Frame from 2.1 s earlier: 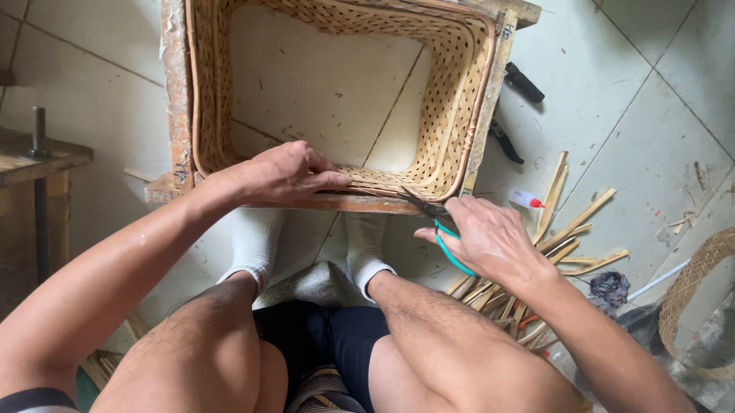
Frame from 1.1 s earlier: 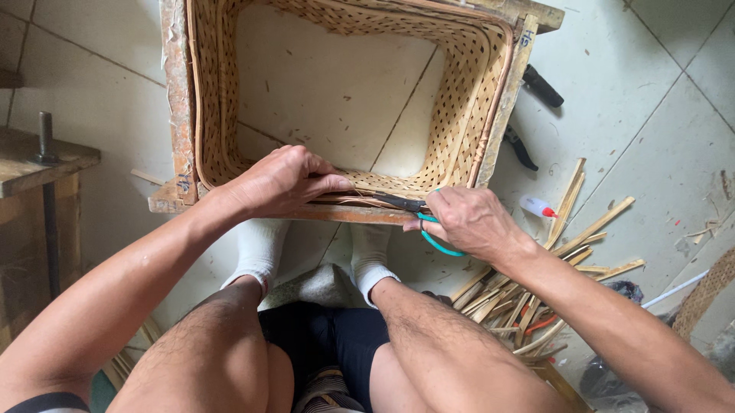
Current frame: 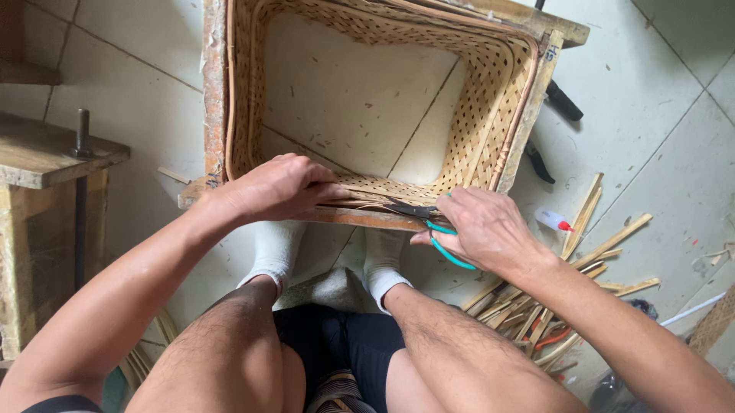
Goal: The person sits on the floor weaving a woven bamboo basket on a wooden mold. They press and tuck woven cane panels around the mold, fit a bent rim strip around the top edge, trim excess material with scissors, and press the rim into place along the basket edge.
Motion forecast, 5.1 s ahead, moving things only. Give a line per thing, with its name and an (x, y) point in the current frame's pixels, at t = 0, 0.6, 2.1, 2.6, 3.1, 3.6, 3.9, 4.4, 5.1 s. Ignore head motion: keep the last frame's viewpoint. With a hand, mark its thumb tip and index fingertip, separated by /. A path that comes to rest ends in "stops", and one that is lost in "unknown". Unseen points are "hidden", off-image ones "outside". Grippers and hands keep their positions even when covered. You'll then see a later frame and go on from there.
teal-handled scissors: (430, 220) (423, 217) (512, 278) (473, 290) (473, 290) (473, 290) (473, 290) (473, 290) (467, 299)
left hand: (342, 193)/(331, 193) (342, 192)/(331, 189) (347, 216)/(354, 196) (363, 206)/(386, 182) (357, 224)/(373, 202) (298, 227)/(314, 201) (299, 228)/(317, 203) (368, 206)/(365, 198) (375, 202)/(370, 191)
right hand: (419, 243)/(453, 216) (411, 235)/(441, 214) (489, 274)/(508, 277) (486, 281)/(504, 270) (400, 232)/(403, 201) (403, 245)/(405, 214) (401, 248)/(405, 214) (454, 330)/(418, 335) (453, 308)/(479, 305)

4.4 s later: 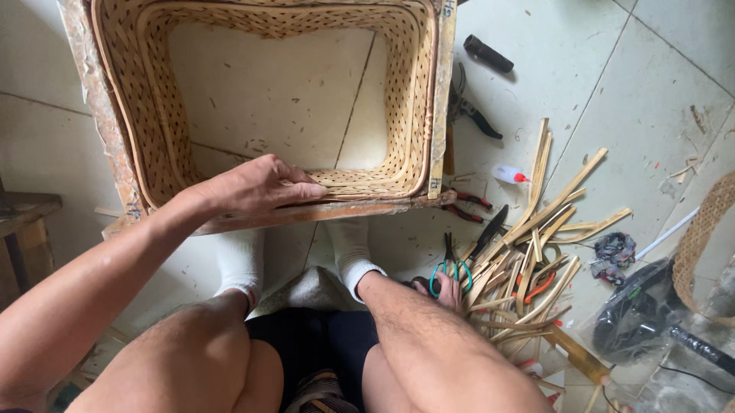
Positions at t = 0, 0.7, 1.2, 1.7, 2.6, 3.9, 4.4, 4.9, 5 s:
teal-handled scissors: (450, 266) (451, 267) (480, 265) (398, 201) (394, 200) (374, 194) (365, 188) (362, 189) (358, 192)
left hand: (314, 196)/(315, 189) (318, 189)/(314, 181) (315, 184)/(306, 181) (320, 178)/(306, 182) (305, 184)/(299, 182) (276, 195)/(276, 186) (268, 192)/(272, 184) (269, 193)/(267, 189) (270, 193)/(267, 190)
right hand: (430, 298)/(398, 311) (440, 279)/(464, 270) (459, 263)/(479, 258) (389, 229)/(419, 197) (385, 223)/(421, 198) (369, 219)/(398, 192) (362, 213)/(385, 177) (364, 223)/(383, 180) (359, 224)/(379, 183)

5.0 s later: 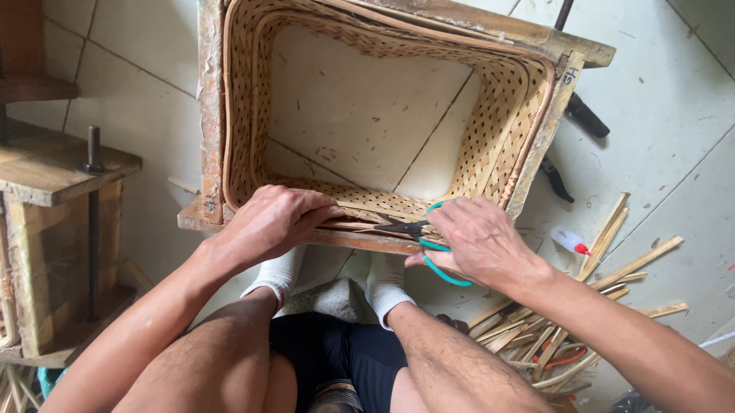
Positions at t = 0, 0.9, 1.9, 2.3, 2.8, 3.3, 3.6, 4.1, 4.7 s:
teal-handled scissors: (420, 233) (410, 231) (402, 225) (398, 222) (572, 280) hidden hidden hidden hidden
left hand: (334, 212)/(330, 205) (335, 215)/(336, 207) (313, 213)/(314, 210) (316, 211)/(318, 207) (363, 230)/(383, 203) (367, 225)/(397, 194) (372, 221)/(393, 197) (374, 223)/(395, 203) (405, 215)/(394, 201)
right hand: (412, 265)/(442, 228) (400, 256)/(435, 232) (395, 256)/(423, 213) (385, 252)/(422, 223) (554, 275)/(563, 254) (472, 322)/(485, 315) (419, 259)/(443, 237) (409, 234)/(417, 212) (468, 265)/(490, 254)

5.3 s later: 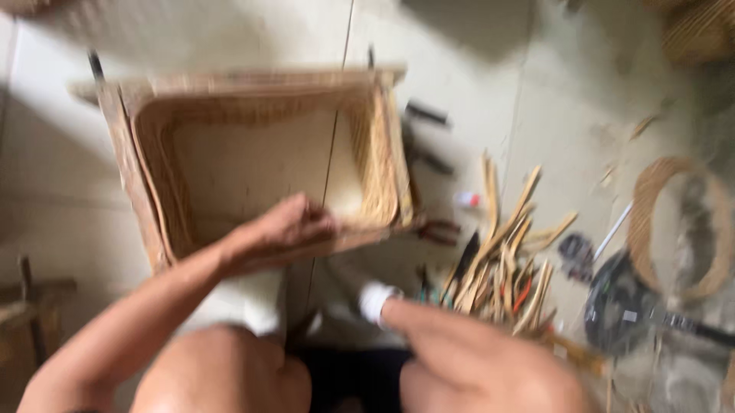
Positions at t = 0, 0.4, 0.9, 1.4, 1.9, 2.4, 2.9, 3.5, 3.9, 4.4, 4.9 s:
teal-handled scissors: (427, 291) (427, 291) (425, 280) (453, 260) (399, 249) (402, 244) (384, 237) (381, 241) (377, 238) (369, 211) (388, 298)
left hand: (338, 223)/(334, 227) (345, 214)/(340, 214) (339, 221)/(335, 221) (340, 229)/(338, 225) (339, 232)/(339, 228) (315, 234)/(312, 234) (311, 224)/(305, 231) (308, 224)/(303, 230) (306, 230)/(302, 231) (285, 243)/(281, 212) (260, 246)/(268, 218)
right hand: (461, 334)/(465, 328) (344, 284)/(344, 268) (440, 341)/(444, 321) (438, 267)/(454, 250) (390, 256)/(408, 230) (389, 250)/(410, 231) (377, 252)/(392, 220) (374, 251)/(394, 230) (372, 253)/(387, 227) (366, 225)/(384, 207) (390, 303)/(398, 312)

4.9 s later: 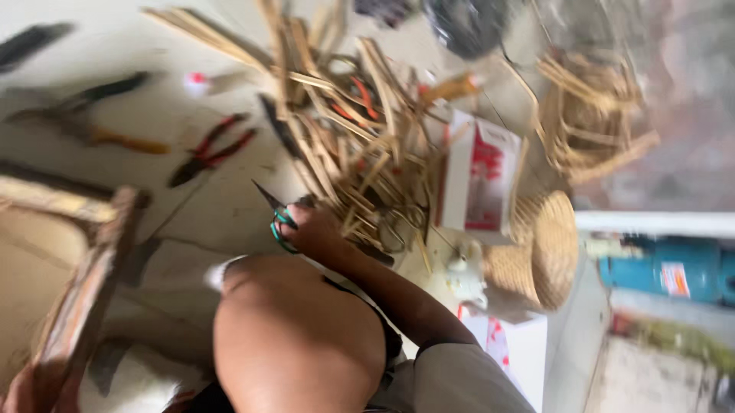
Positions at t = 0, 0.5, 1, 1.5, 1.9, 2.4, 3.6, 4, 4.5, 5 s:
teal-handled scissors: (280, 215) (284, 194) hidden hidden hidden hidden (279, 188) stops
left hand: (84, 347)/(42, 330) (91, 378)/(55, 359) (73, 349)/(26, 336) (79, 326)/(39, 308) outside outside outside outside outside outside
right hand: (273, 224)/(290, 218) (278, 193)/(278, 174) (105, 303)/(26, 319) (102, 280)/(47, 291) (95, 288)/(26, 304) (111, 288)/(41, 304) outside outside (33, 327)/(6, 332) (33, 271)/(17, 268)

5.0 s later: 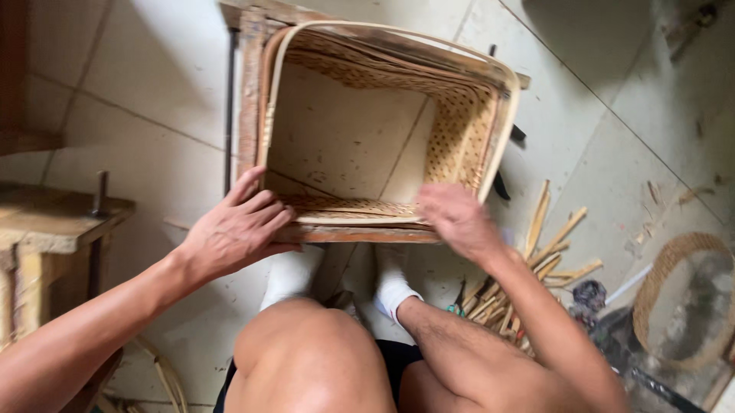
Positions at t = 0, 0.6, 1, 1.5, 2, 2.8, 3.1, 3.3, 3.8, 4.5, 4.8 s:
pale bent bamboo rim hoop: (385, 124) (375, 126) (367, 127) (370, 123) (370, 128) (381, 132) (384, 134) (385, 132) (387, 136) (382, 135) (380, 135)
left hand: (297, 247)/(290, 212) (288, 250)/(296, 209) (291, 244)/(289, 216) (291, 243)/(289, 214) (287, 246)/(286, 222) (267, 91)/(234, 35) (241, 120)/(235, 51) (241, 122)/(237, 50) (244, 147)/(242, 92) (267, 47)/(231, 11) (266, 58)/(227, 28)
right hand: (421, 212)/(418, 201) (492, 138)/(495, 154) (481, 164)/(483, 178) (477, 163)/(480, 179) (473, 173)/(481, 184) (348, 57)/(367, 56) (345, 66)/(371, 74) (348, 63)/(373, 73) (352, 62)/(376, 70) (338, 50)/(360, 63) (337, 58)/(361, 68)

